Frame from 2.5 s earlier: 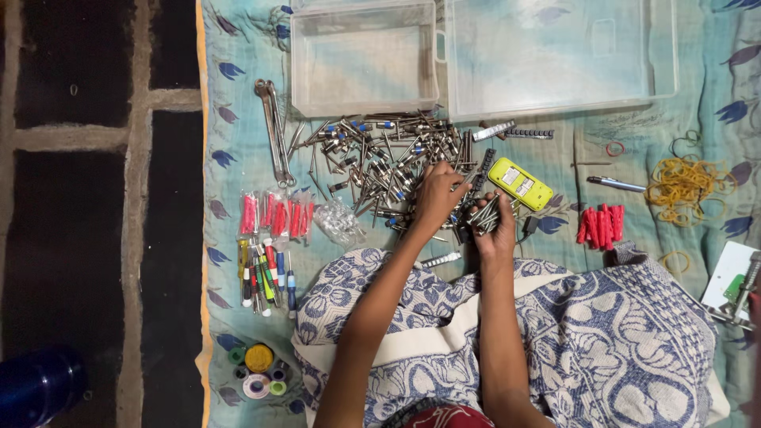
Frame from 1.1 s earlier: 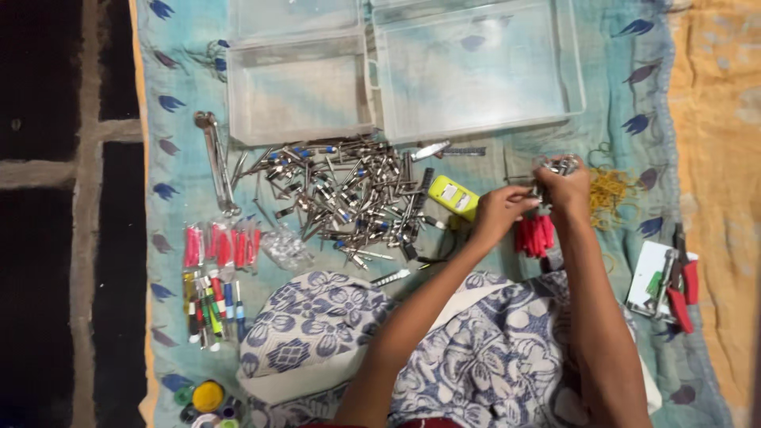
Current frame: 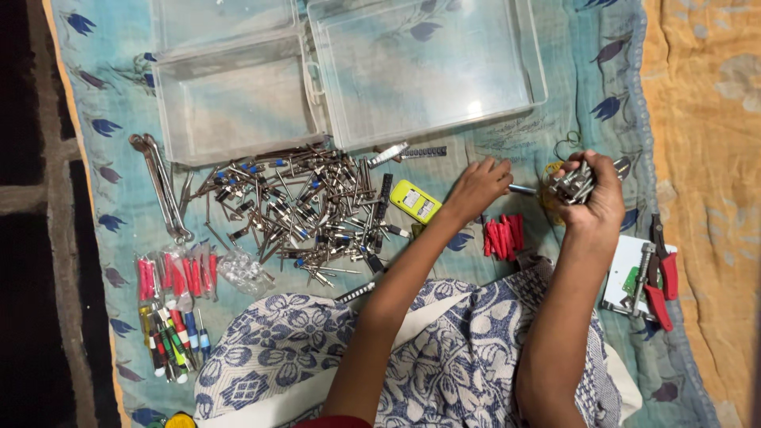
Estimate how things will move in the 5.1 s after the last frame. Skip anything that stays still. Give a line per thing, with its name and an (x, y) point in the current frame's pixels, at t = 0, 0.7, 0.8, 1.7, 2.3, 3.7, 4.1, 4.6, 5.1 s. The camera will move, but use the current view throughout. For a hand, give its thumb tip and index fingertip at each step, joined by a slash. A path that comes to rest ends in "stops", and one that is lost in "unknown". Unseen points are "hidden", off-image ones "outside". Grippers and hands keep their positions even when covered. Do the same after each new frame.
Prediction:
bunch of long silver bolts: (574, 183) (566, 180) (561, 182) (567, 175) (464, 170) (473, 187) stops
blue and silver pen-shaped tool: (518, 189) (457, 165) (435, 153) (414, 159) stops
left hand: (506, 193)/(506, 182) (437, 167)/(446, 162) (424, 160)/(426, 152) (517, 185)/(519, 170) (452, 190)/(452, 187) (451, 178)/(478, 161) (431, 195)/(464, 154) (343, 279)/(340, 260) (351, 267)/(355, 253)
right hand: (591, 153)/(593, 157) (581, 150)/(583, 153) (576, 152)/(577, 153) (585, 145)/(587, 148) (450, 181)/(471, 161) (478, 212)/(495, 168) (491, 233)/(519, 174) (469, 319)/(487, 271) (470, 325)/(490, 293)

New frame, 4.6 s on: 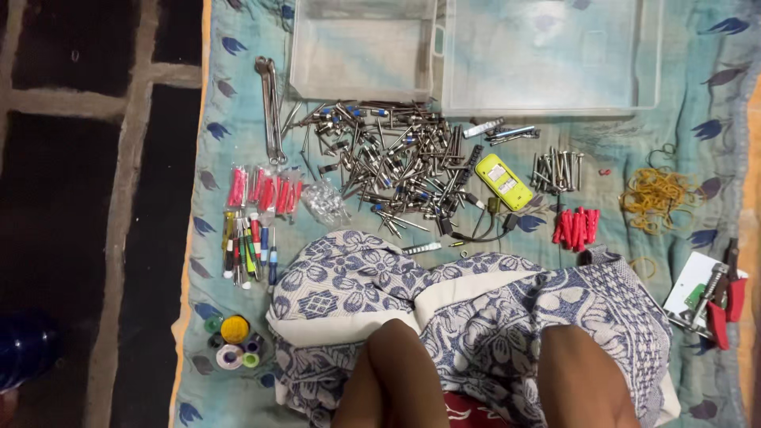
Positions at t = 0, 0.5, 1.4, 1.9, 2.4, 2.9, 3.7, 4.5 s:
left hand: (436, 205)/(445, 182) (429, 207)/(437, 193) (442, 201)/(443, 199) (417, 173)/(413, 171) (410, 179)/(413, 178) (398, 176)/(403, 169) (432, 191)/(426, 191) (444, 186)/(438, 189)
right hand: (529, 274)/(558, 230) (527, 282)/(554, 253) (571, 269)/(587, 253) (430, 155)/(426, 152) (436, 166)/(445, 164) (439, 173)/(446, 170) (446, 169)/(458, 176) (448, 182)/(445, 181)

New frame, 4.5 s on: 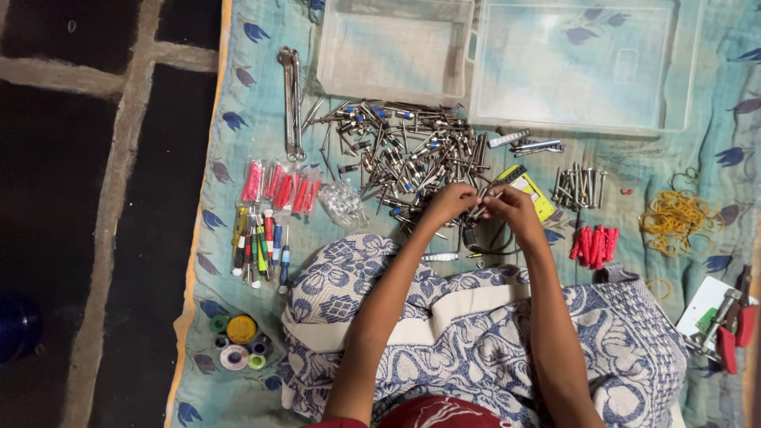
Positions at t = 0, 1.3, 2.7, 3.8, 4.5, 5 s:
handful of silver bolts: hidden hidden (474, 187) (419, 171) (406, 170) (410, 176)
left hand: (479, 201)/(472, 203) (460, 189)/(462, 193) (477, 186)/(473, 186) (419, 144)/(421, 160) (403, 150)/(406, 155) (413, 148)/(410, 159)
right hand: (488, 198)/(486, 197) (482, 194)/(485, 186) (489, 180)/(485, 181) (467, 181)/(473, 185) (480, 179)/(482, 179) (454, 181)/(462, 184)

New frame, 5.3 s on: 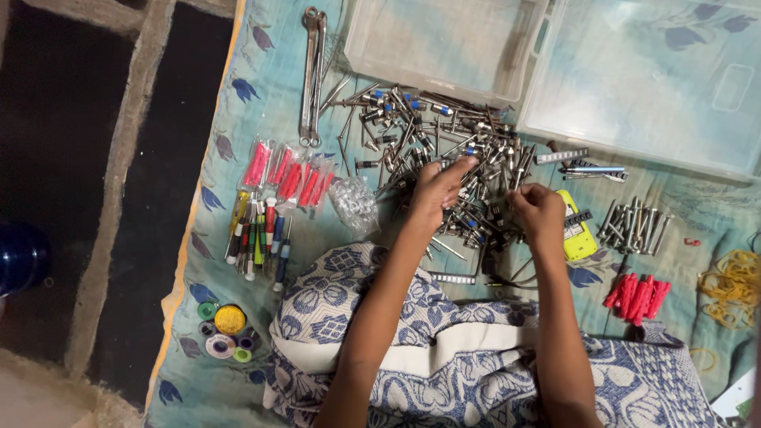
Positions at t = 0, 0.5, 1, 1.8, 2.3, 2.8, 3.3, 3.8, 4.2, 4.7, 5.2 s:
handful of silver bolts: (452, 193) (457, 185) (436, 178) (429, 170) (427, 171) (425, 173) (421, 170) (421, 169) (422, 170) (418, 168) (421, 159)
left hand: (471, 163)/(469, 168) (485, 168)/(476, 177) (449, 146)/(453, 156) (439, 142)/(444, 153) (440, 143)/(443, 161) (438, 145)/(440, 163) (429, 139)/(435, 153) (428, 139)/(435, 151) (430, 140)/(438, 152) (426, 138)/(429, 158) (443, 143)/(447, 152)
right hand: (511, 194)/(514, 200) (493, 207)/(497, 206) (492, 226)/(497, 220) (476, 204)/(473, 189) (495, 224)/(486, 212) (466, 219)/(455, 209) (489, 203)/(486, 204) (479, 201)/(469, 206) (455, 213)/(457, 208) (444, 219)/(452, 215) (518, 212)/(522, 204)

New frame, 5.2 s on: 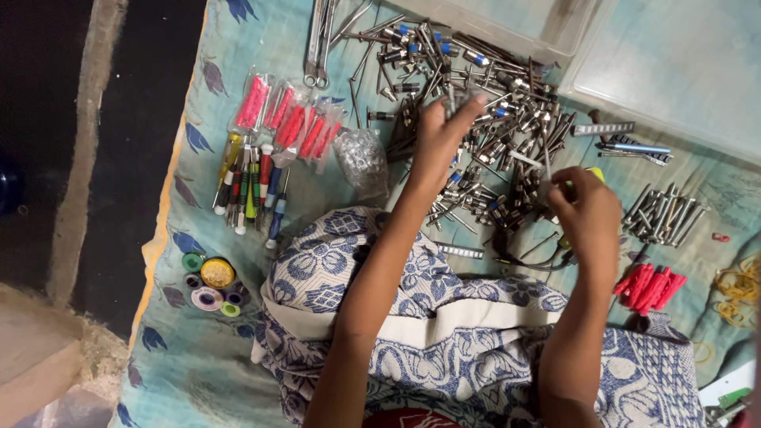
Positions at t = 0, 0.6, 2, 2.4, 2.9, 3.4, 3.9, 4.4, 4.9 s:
handful of silver bolts: (454, 119) (528, 173) (573, 189) (586, 209) (588, 200) (582, 213) (544, 202) (532, 192) (535, 179)
left hand: (485, 101)/(485, 114) (540, 194)/(536, 172) (565, 224)/(582, 187) (599, 241)/(612, 231) (611, 245)/(630, 239) (591, 219)/(574, 184) (513, 182)/(551, 188) (522, 180)/(568, 187) (516, 173)/(531, 191)
right hand: (551, 189)/(556, 180) (569, 182)/(568, 173) (585, 170)/(576, 170) (606, 186)/(597, 198) (644, 195)/(592, 204) (626, 189)/(604, 198) (516, 202)/(549, 181) (522, 196)/(546, 167) (540, 184)/(546, 165)

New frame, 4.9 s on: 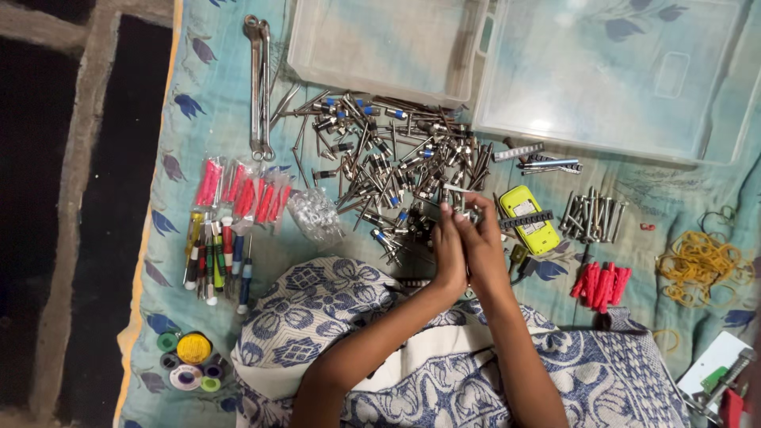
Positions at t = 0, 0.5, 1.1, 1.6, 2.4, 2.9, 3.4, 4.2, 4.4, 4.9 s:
handful of silver bolts: (461, 212) (496, 207) (490, 208) (490, 201) (653, 220) (619, 224) (617, 225) (651, 254) stops
left hand: (446, 208)/(465, 221) (429, 187)/(423, 173) (432, 180)/(426, 176) (493, 226)/(485, 221) (563, 250)/(563, 244) (573, 226)/(576, 215) (575, 212)/(574, 213) (376, 184)/(375, 186) (346, 186)/(346, 186) (360, 189)/(356, 180)
right hand: (461, 216)/(464, 199) (499, 198)/(497, 182) (494, 199)/(494, 182) (505, 194)/(491, 189) (637, 224)/(651, 203) (611, 232)/(628, 211) (613, 231)/(641, 209) (585, 226)/(605, 202) (445, 238)/(444, 216) (378, 214)/(387, 214)

